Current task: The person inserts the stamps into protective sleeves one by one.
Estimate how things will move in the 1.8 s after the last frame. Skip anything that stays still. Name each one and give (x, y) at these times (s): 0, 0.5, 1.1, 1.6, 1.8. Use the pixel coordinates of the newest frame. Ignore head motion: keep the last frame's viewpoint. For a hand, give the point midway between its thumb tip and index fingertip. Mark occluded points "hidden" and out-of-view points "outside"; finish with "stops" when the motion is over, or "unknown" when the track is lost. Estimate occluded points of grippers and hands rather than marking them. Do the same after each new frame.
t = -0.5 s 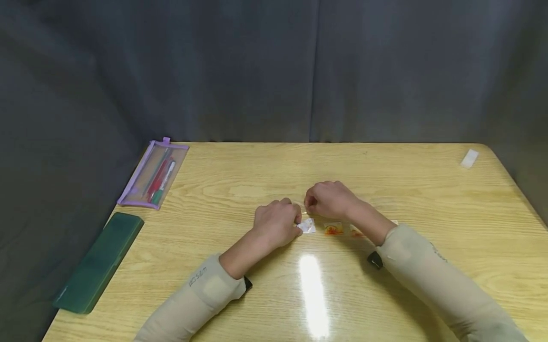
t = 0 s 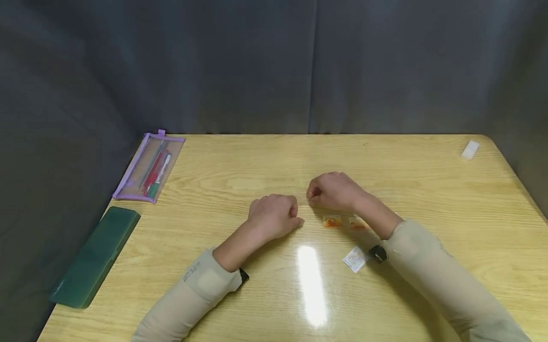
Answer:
white postage stamp: (355, 259) (355, 259) (357, 260) (401, 307) (437, 341)
clear plastic stamp sleeve: (307, 200) (321, 188) (347, 173) (349, 173) (355, 171)
left hand: (297, 218) (329, 233) (351, 252) (343, 258) (354, 262)
right hand: (310, 199) (322, 189) (348, 176) (351, 175) (356, 177)

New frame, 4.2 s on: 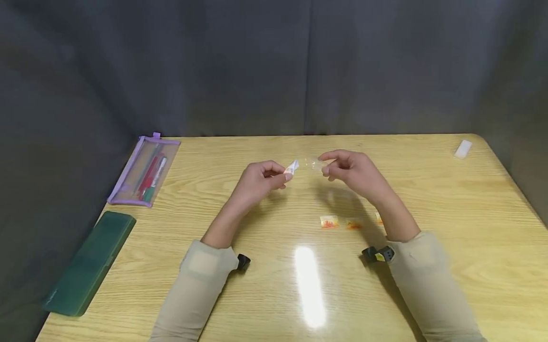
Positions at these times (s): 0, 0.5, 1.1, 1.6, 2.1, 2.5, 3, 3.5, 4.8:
white postage stamp: (292, 168) (279, 155) (273, 162) (273, 163) (273, 159) (275, 161) (282, 163) (285, 159) (289, 169)
left hand: (290, 176) (281, 164) (270, 171) (269, 167) (274, 160) (278, 162) (281, 160) (282, 158) (287, 167)

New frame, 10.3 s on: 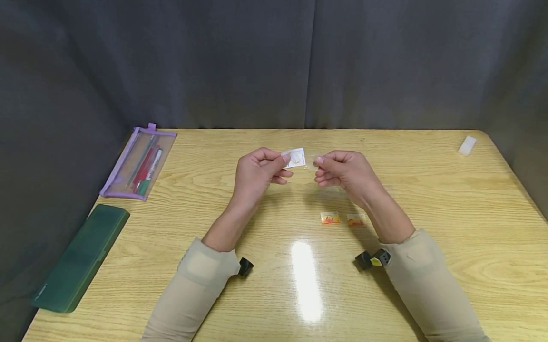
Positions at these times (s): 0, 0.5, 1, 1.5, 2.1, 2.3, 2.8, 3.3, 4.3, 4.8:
white postage stamp: (294, 159) (296, 161) (297, 161) (297, 163) (296, 167) (297, 169) (296, 169) (298, 173) (288, 165) (289, 160)
left hand: (288, 158) (290, 162) (290, 161) (293, 164) (293, 168) (293, 169) (293, 170) (294, 174) (288, 165) (287, 162)

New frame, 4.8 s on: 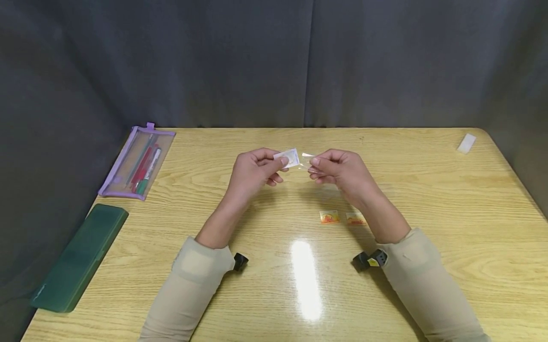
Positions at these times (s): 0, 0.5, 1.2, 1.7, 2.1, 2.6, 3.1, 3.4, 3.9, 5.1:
white postage stamp: (288, 159) (289, 159) (290, 162) (291, 164) (292, 168) (290, 171) (288, 168) (289, 168) (290, 169) (300, 163)
left hand: (286, 161) (287, 163) (289, 165) (291, 164) (291, 170) (289, 172) (290, 167) (290, 167) (290, 169) (289, 163)

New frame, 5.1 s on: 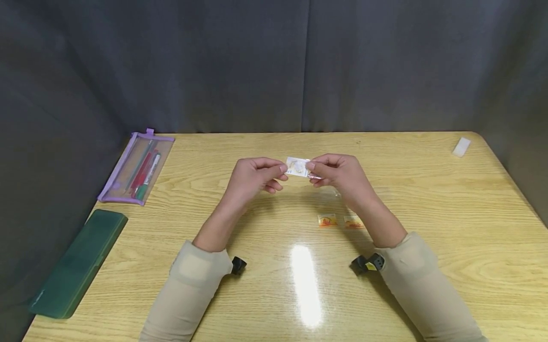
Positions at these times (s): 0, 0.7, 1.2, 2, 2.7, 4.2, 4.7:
white postage stamp: (298, 167) (302, 169) (303, 173) (301, 169) (301, 176) (298, 168) (299, 179)
clear plastic stamp sleeve: (304, 168) (304, 169) (304, 173) (302, 169) (302, 176) (298, 168) (299, 179)
left hand: (286, 167) (291, 171) (293, 174) (292, 170) (294, 179) (292, 168) (293, 175)

